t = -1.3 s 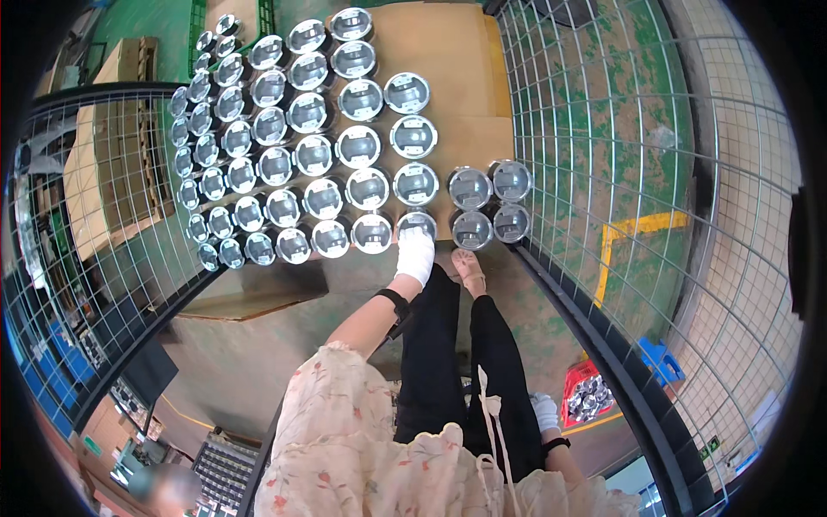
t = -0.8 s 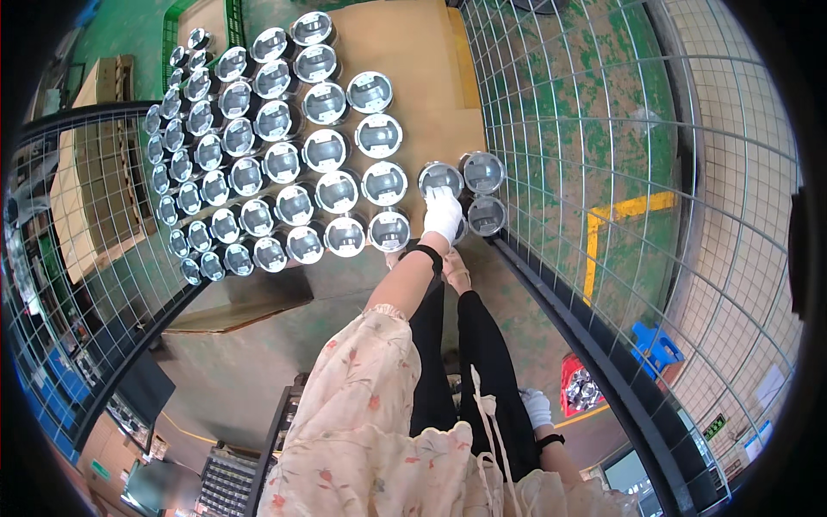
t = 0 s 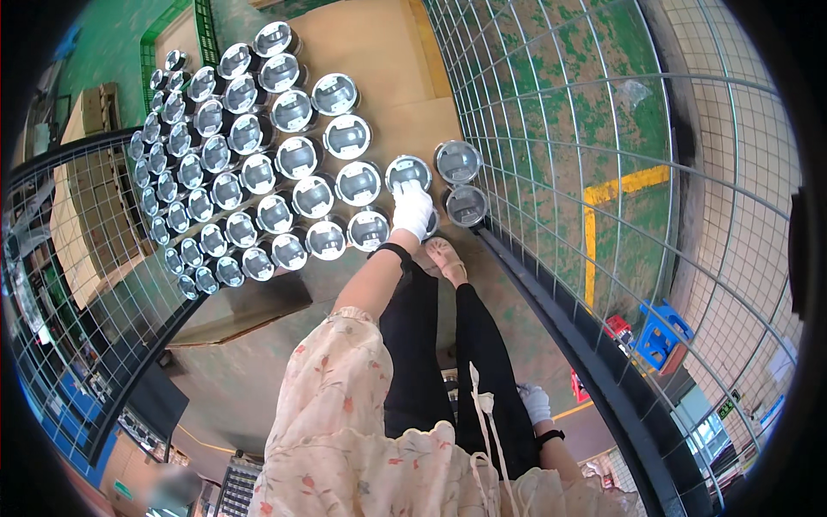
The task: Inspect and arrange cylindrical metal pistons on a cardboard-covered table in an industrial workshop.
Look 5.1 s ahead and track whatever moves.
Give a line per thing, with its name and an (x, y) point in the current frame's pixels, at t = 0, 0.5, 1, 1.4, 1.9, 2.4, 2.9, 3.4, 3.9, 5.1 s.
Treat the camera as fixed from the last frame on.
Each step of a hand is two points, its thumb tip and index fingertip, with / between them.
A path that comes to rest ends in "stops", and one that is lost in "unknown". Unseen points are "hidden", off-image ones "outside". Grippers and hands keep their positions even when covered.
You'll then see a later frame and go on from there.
shiny metal piston: hidden hidden hidden hidden hidden (470, 468) (474, 456) (482, 436) hidden (287, 22)
shiny metal piston: hidden hidden hidden hidden hidden (467, 454) (470, 438) (478, 417) hidden (321, 66)
left hand: (420, 204)/(420, 197) (474, 192)/(473, 180) (466, 192)/(463, 184) (433, 279)/(431, 264) (336, 443)/(338, 436) (445, 430)/(448, 422) (470, 437)/(470, 436) (476, 422)/(477, 420) (400, 432)/(389, 431) (316, 52)/(307, 38)
right hand: (520, 389)/(518, 386) (519, 392)/(516, 388) (516, 396)/(513, 392) (519, 366)/(517, 364) (435, 275)/(432, 271) (386, 241)/(383, 238) (356, 359)/(352, 350) (364, 363)/(367, 352) (480, 353)/(472, 340) unknown

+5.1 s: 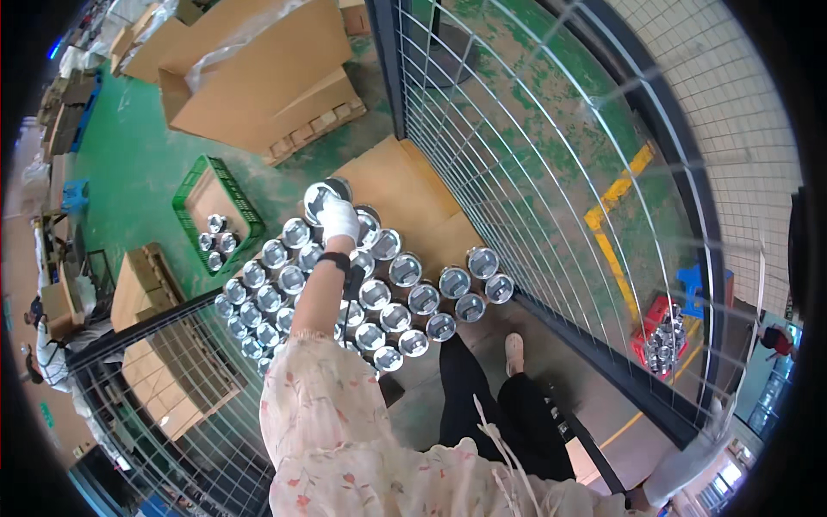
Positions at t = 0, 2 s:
shiny metal piston: (324, 203) (418, 498)
shiny metal piston: (362, 227) (432, 492)
left hand: (351, 216)/(339, 205) (463, 508)/(452, 497)
right hand: (722, 434)/(730, 404) (506, 433)/(490, 426)

